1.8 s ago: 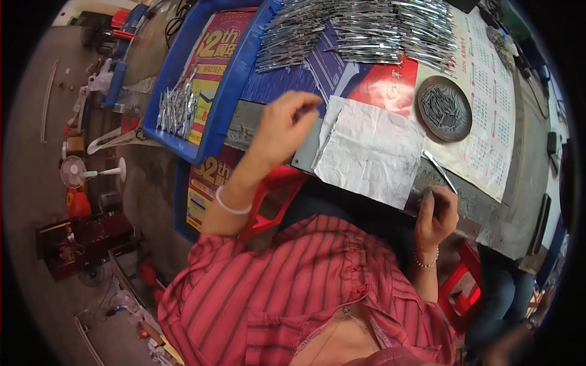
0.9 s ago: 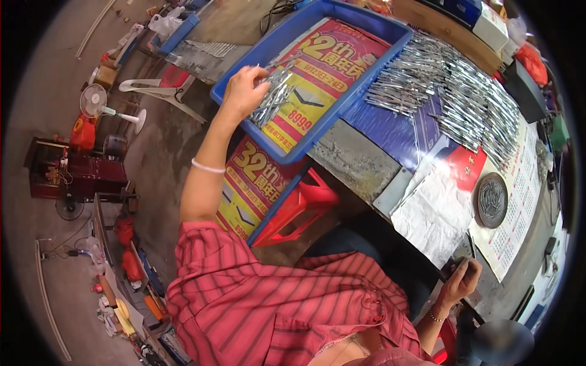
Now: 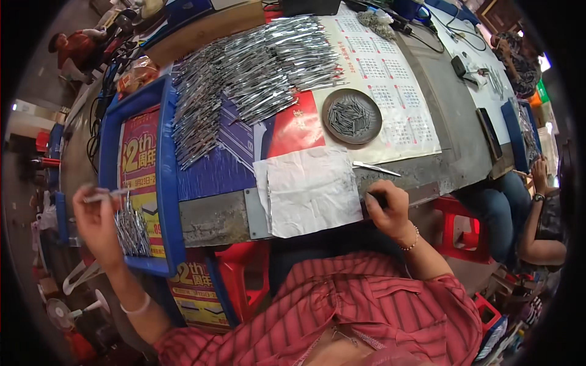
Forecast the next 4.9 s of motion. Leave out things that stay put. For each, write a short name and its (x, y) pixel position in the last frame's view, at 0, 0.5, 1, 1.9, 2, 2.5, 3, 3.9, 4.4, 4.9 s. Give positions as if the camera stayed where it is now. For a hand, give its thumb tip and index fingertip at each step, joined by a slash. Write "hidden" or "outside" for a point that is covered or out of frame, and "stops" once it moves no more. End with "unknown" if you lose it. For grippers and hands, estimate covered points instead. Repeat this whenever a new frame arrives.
small dark gray pad: (376, 199) hidden hidden hidden hidden (341, 213) (342, 223) (342, 231) (341, 226) (334, 232)
slim silver metal compass: (106, 195) (275, 268) (282, 274) (323, 236) (325, 232) (322, 234) (327, 240) (334, 244) (331, 245) (326, 250)
left hand: (104, 197)/(94, 186) (263, 270)/(253, 261) (273, 282)/(285, 248) (316, 244)/(320, 232) (318, 243)/(322, 231) (320, 245)/(324, 233) (322, 246)/(324, 235) (318, 250)/(325, 241) (319, 253)/(324, 241) (324, 252)/(335, 250)
right hand: (368, 197)/(372, 194) (357, 117)/(354, 109) (354, 108)/(354, 108) (342, 236)/(341, 227) (342, 229)/(341, 222) (349, 217)/(354, 211) (349, 233)/(340, 226) (349, 243)/(344, 234) (339, 244)/(342, 230) (336, 232)/(335, 231)

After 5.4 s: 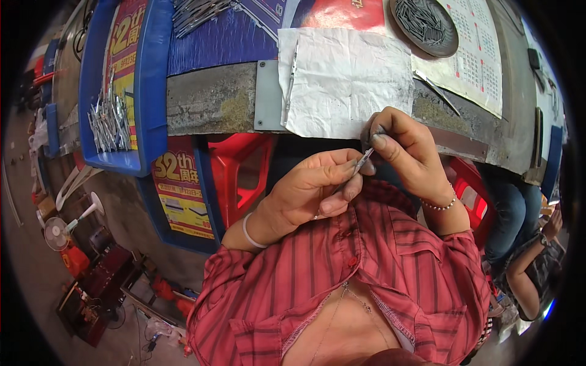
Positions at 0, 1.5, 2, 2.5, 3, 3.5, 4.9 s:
small dark gray pad: (374, 137) (402, 101) (440, 136) (433, 137) (435, 123) (429, 119) hidden
slim silver metal compass: (353, 172) (382, 146) outside hidden hidden hidden hidden
left hand: (348, 162)/(369, 170) (375, 130)/(402, 135) outside unknown
right hand: (376, 137)/(373, 143) (407, 104)/(400, 110) (431, 132)/(440, 123) (421, 137)/(431, 129) (441, 114)/(439, 113) (443, 109)/(441, 109) (434, 20)/(429, 7)

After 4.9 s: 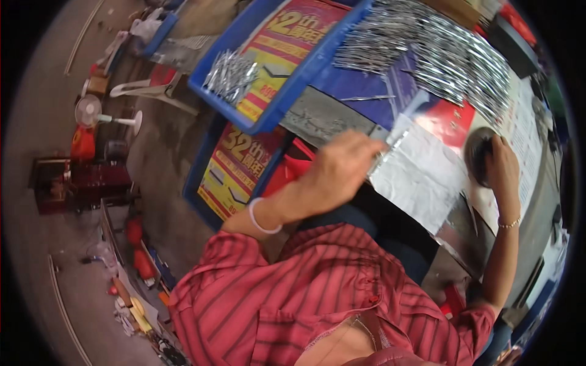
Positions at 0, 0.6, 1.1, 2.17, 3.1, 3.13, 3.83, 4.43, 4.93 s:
small dark gray pad: hidden hidden (443, 214) (447, 213) (428, 222) (429, 220) (420, 222) (421, 216) (497, 148)
slim silver metal compass: (385, 156) (397, 190) (412, 211) (414, 221) (411, 227) (410, 225) (408, 221) (410, 210) (379, 127)
left hand: (367, 159)/(381, 145) (392, 200)/(400, 186) (410, 217)/(417, 210) (407, 222)/(415, 214) (397, 226)/(408, 217) (397, 226)/(408, 216) (394, 224)/(405, 213) (396, 211)/(403, 200) (386, 132)/(374, 118)
right hand: (493, 155)/(494, 144) (498, 149)/(502, 148) (444, 220)/(448, 203) (437, 232)/(442, 214) (422, 233)/(427, 223) (423, 230)/(427, 222) (418, 222)/(422, 225) (428, 211)/(428, 210) (494, 150)/(498, 145)

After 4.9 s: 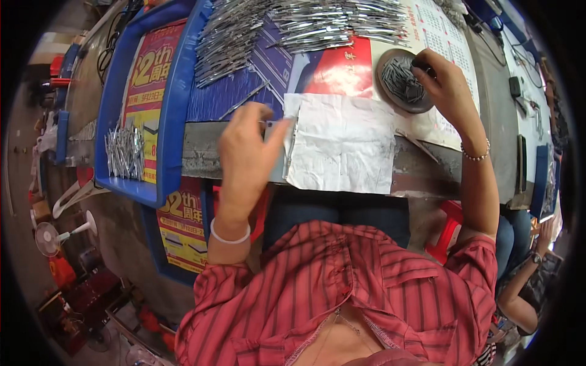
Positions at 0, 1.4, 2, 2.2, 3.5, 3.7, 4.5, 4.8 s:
small dark gray pad: (420, 68) (434, 80) (432, 86) (404, 140) (379, 183) (370, 191) (380, 191) (386, 184)
slim silver metal compass: (275, 122) (344, 199) (347, 200) (344, 198) (339, 217) (343, 222) (359, 224) (367, 215)
slim silver metal compass: (247, 98) (327, 204) (330, 204) (324, 203) (353, 203) (352, 204) (364, 200) (374, 192)
left hand: (284, 122)/(265, 115) (342, 207)/(340, 198) (349, 209)/(350, 192) (346, 207)/(345, 193) (341, 211)/(345, 199) (335, 211)/(343, 199) (343, 209)/(354, 195) (347, 207)/(361, 188)
right hand: (417, 72)/(419, 65) (428, 82)/(431, 83) (430, 84)/(427, 81) (406, 143)/(400, 121) (380, 201)/(378, 188) (372, 205)/(371, 194) (379, 194)/(381, 195) (384, 187)/(384, 188)

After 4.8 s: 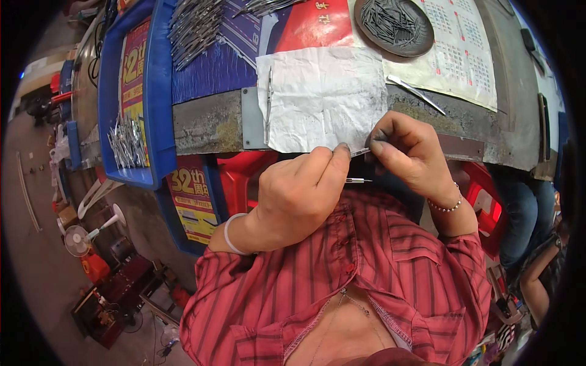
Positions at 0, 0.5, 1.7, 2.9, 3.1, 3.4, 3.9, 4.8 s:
small dark gray pad: (376, 143) (428, 145) (418, 153) (427, 128) (425, 128) (422, 129) (392, 112) hidden
slim silver metal compass: (353, 180) (353, 103) hidden hidden hidden hidden hidden hidden
slim silver metal compass: (357, 153) (357, 80) hidden hidden hidden hidden hidden hidden
left hand: (330, 172)/(342, 149) (330, 97)/(342, 79) outside (115, 151)/(114, 145) (108, 137)/(106, 133) (121, 132)/(112, 125) (211, 178)/(202, 149) (322, 182)/(324, 140)
right hand: (373, 147)/(374, 147) (417, 146)/(425, 137) (403, 153)/(411, 143) (444, 115)/(441, 112) (443, 115)/(442, 112) (440, 117)/(439, 114) (380, 157)/(397, 102) (390, 9)/(392, 0)

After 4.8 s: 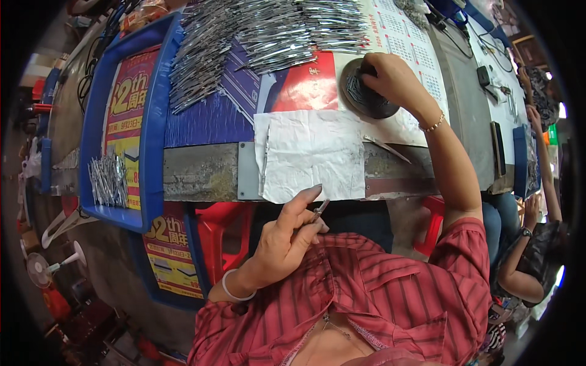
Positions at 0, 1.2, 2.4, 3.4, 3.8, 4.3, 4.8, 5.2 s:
small dark gray pad: hidden (363, 191) (351, 200) hidden hidden hidden (349, 194) (369, 184)
slim silver metal compass: (320, 209) (340, 212) (340, 210) (326, 196) (306, 191) (306, 183) (335, 197) (363, 174)
left hand: (313, 227)/(315, 191) (336, 219)/(338, 209) (328, 224)/(328, 210) (318, 212)/(314, 199) (298, 203)/(294, 194) (297, 198)/(295, 187) (324, 210)/(325, 199) (346, 181)/(352, 166)
right hand: (366, 75)/(368, 66) (364, 194)/(363, 192) (352, 199)/(350, 201) (383, 88)/(385, 83) (364, 68)/(365, 59) (426, 179)/(423, 169) (349, 191)/(347, 189) (371, 190)/(367, 182)

